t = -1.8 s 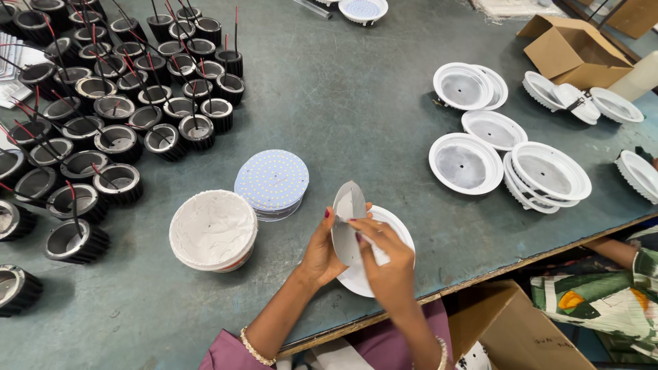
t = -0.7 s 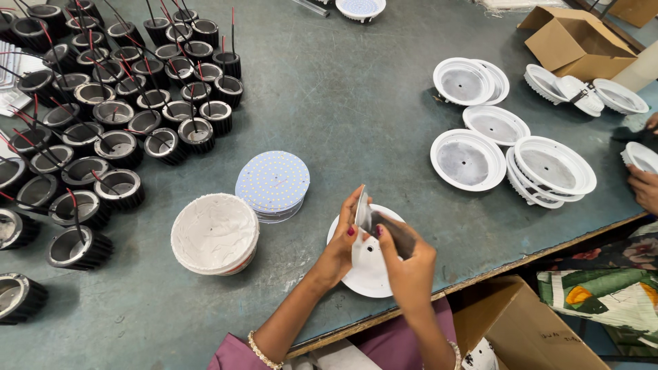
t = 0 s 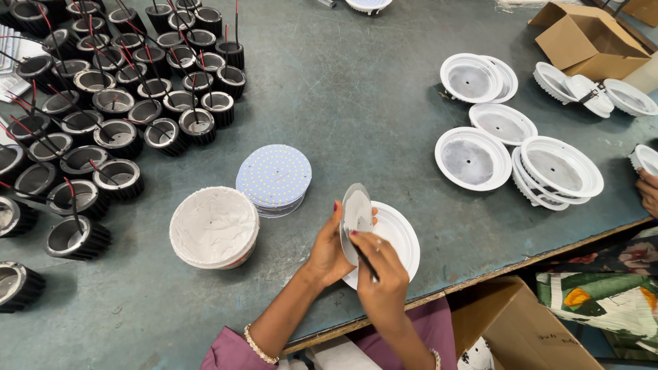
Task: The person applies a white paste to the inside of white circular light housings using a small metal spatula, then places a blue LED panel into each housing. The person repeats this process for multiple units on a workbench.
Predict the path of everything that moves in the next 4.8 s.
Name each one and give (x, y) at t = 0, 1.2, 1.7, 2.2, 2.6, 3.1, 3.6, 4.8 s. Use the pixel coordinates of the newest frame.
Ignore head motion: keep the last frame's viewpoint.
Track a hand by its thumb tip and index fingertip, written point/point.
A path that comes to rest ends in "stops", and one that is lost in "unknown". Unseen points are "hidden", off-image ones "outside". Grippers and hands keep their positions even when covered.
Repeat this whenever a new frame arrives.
small metal spatula: (364, 257) (372, 220) (355, 238) (360, 239) (366, 212) (375, 223) (375, 239) (341, 227)
round blue LED panel: (356, 223) (346, 215) (337, 213) (340, 213) (342, 216) (341, 212) (344, 210) (347, 218)
left hand: (332, 205)/(371, 209) (320, 198)/(359, 193) (311, 201)/(345, 190) (319, 202)/(352, 192) (317, 202)/(351, 193) (313, 201)/(351, 190) (346, 227)/(337, 179) (317, 197)/(364, 199)
right hand: (361, 252)/(355, 233) (377, 229)/(374, 211) (364, 261)/(355, 237) (361, 250)/(356, 231) (369, 218)/(366, 202) (374, 231)/(371, 216) (365, 240)/(365, 233) (357, 240)/(344, 218)

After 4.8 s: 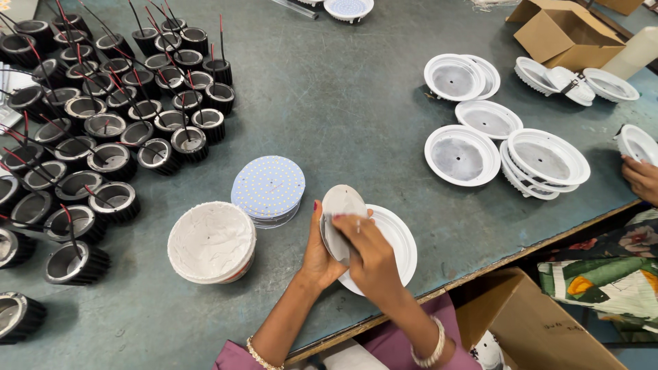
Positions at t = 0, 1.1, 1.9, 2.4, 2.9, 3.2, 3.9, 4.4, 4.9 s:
small metal spatula: (337, 230) (355, 213) (364, 219) (366, 252) (457, 228) (467, 229) (469, 229) (457, 228) (436, 232)
round blue LED panel: (343, 221) (339, 223) (341, 222) (337, 218) (360, 229) (376, 251) (353, 247) (346, 114) (419, 29)
white circular light housing: (382, 249) (382, 249) (382, 249) (382, 249) (382, 249) (382, 249) (362, 250) (351, 113) (419, 28)
left hand: (312, 203)/(359, 201) (307, 198)/(351, 198) (307, 197)/(351, 195) (300, 193)/(356, 190) (368, 235)/(376, 200) (404, 295)/(407, 250) (341, 253)/(332, 243) (353, 120)/(341, 119) (442, 76)/(432, 78)
right hand: (354, 242)/(339, 221) (364, 223)/(350, 207) (371, 228)/(358, 210) (381, 257)/(360, 236) (455, 233)/(452, 217) (462, 231)/(463, 220) (467, 231)/(463, 220) (460, 235)/(457, 226) (441, 236)/(441, 229)

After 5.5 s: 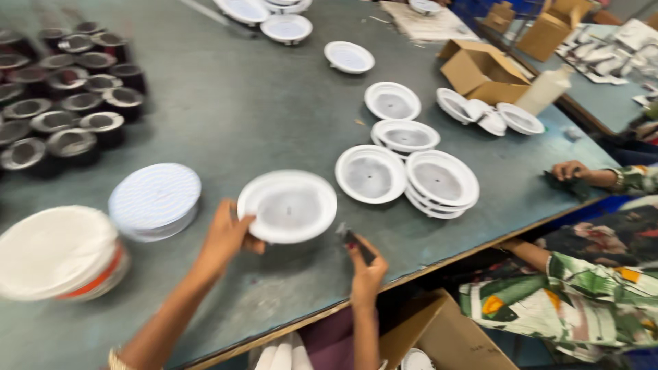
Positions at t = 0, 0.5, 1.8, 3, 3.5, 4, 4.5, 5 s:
small metal spatula: (355, 243) (247, 211) hidden (178, 221) (227, 256) (242, 280) (264, 248) (245, 254)
white circular light housing: (287, 207) (236, 270) (236, 270) (236, 270) (240, 269) (237, 270) (244, 272) (243, 278)
tub of white paste: (62, 255) (62, 255) (76, 258) (53, 262) stops
left hand: (252, 214)/(245, 211) (107, 308)/(8, 312) (90, 293)/outside (79, 326)/(53, 312) (187, 263)/(184, 269) (188, 260)/(187, 270) (197, 257)/(204, 260) (205, 257)/(216, 247)
right hand: (351, 245)/(354, 237) (245, 215)/(246, 202) (96, 262)/(87, 265) (189, 218)/(197, 203) (240, 280)/(225, 254) (254, 302)/(245, 282) (265, 247)/(270, 244) (240, 259)/(238, 243)

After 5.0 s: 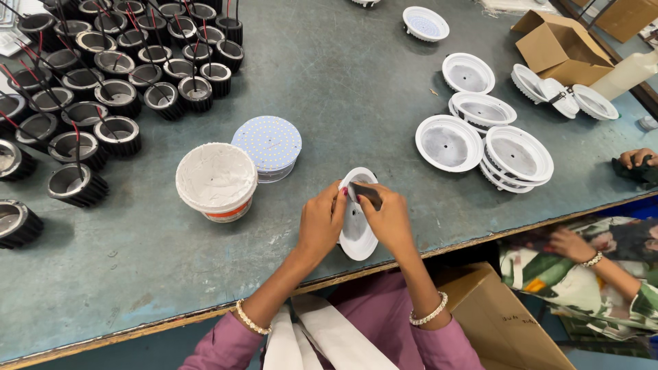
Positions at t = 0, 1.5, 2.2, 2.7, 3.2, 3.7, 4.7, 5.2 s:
small metal spatula: (365, 193) (381, 250) (374, 236) (380, 211) (384, 216) (374, 272) (389, 236) (392, 249)
white circular light housing: (358, 214) (386, 236) (391, 256) (397, 260) (402, 260) (409, 251) (414, 254) (418, 253)
left hand: (343, 189)/(346, 184) (355, 206)/(356, 203) (350, 223)/(351, 212) (354, 231)/(352, 214) (350, 227)/(350, 213) (355, 210)/(355, 212) (356, 205)/(347, 220) (356, 208)/(350, 223)
right hand: (362, 197)/(359, 184) (376, 255)/(374, 243) (375, 242)/(375, 229) (373, 215)/(376, 218) (379, 218)/(382, 219) (389, 277)/(371, 260) (392, 243)/(382, 229) (392, 255)/(386, 240)

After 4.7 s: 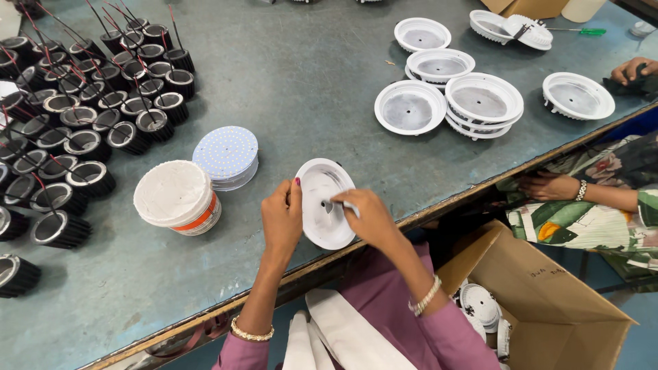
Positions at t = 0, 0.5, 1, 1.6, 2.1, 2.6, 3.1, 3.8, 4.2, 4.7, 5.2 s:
small metal spatula: (341, 203) (348, 216) (320, 197) (349, 198) (363, 181) (381, 177) (366, 145) (320, 195) (279, 195) (315, 207) (335, 206)
white circular light housing: (326, 203) (321, 199) (311, 203) (312, 199) (291, 209) stops
round blue LED panel: (225, 151) (225, 151) (225, 151) (225, 151) (221, 152) (250, 115) (331, 180) (285, 198) (285, 204) (297, 207) (316, 211)
left hand: (297, 180)/(296, 197) (295, 182)/(298, 199) (290, 193)/(295, 190) (283, 185)/(283, 205) (267, 156)/(232, 145) (254, 116)/(253, 123) (300, 166)/(309, 179) (241, 201)/(285, 176) (252, 203)/(292, 184) (268, 202)/(304, 186) (298, 202)/(319, 183)
right hand: (346, 209)/(333, 198) (349, 221)/(342, 208) (318, 202)/(313, 188) (348, 203)/(337, 195) (366, 180)/(360, 174) (389, 175)/(385, 168) (375, 149)/(369, 138) (311, 189)/(303, 174) (294, 211)/(281, 193) (321, 211)/(312, 195) (326, 204)/(319, 186)

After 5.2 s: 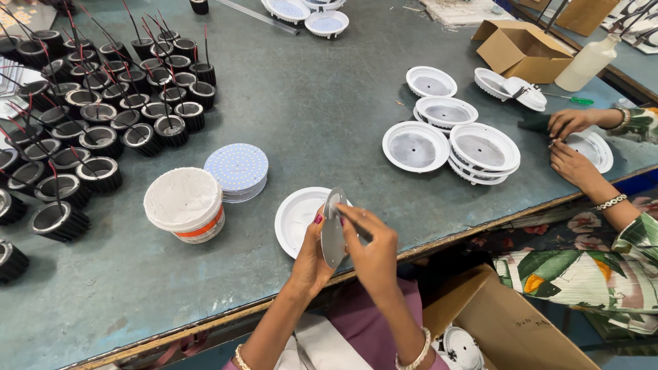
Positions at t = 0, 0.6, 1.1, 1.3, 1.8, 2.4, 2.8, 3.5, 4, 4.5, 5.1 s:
small metal spatula: (354, 225) (370, 217) (364, 237) (374, 226) (353, 264) (359, 263) (384, 236) (360, 226) (381, 235) (360, 248) (385, 245)
round blue LED panel: (333, 228) (344, 229) (344, 230) (347, 233) (348, 230) (342, 225) (343, 221) (346, 221) (341, 217) (339, 219) (365, 219)
left hand: (316, 218)/(335, 202) (341, 238)/(343, 200) (339, 234)/(340, 200) (332, 229)/(339, 203) (322, 214)/(356, 214) (312, 207)/(352, 211) (314, 214)/(348, 206) (319, 213)/(352, 204) (313, 211)/(345, 201) (313, 212)/(344, 201) (365, 235)/(358, 191)
right hand: (346, 222)/(340, 204) (362, 212)/(364, 214) (357, 233)/(356, 219) (364, 222)/(362, 206) (356, 264)/(347, 244) (363, 261)/(349, 247) (377, 237)/(369, 219) (369, 232)/(362, 215) (374, 232)/(365, 217) (366, 255)/(357, 238) (375, 241)/(375, 237)

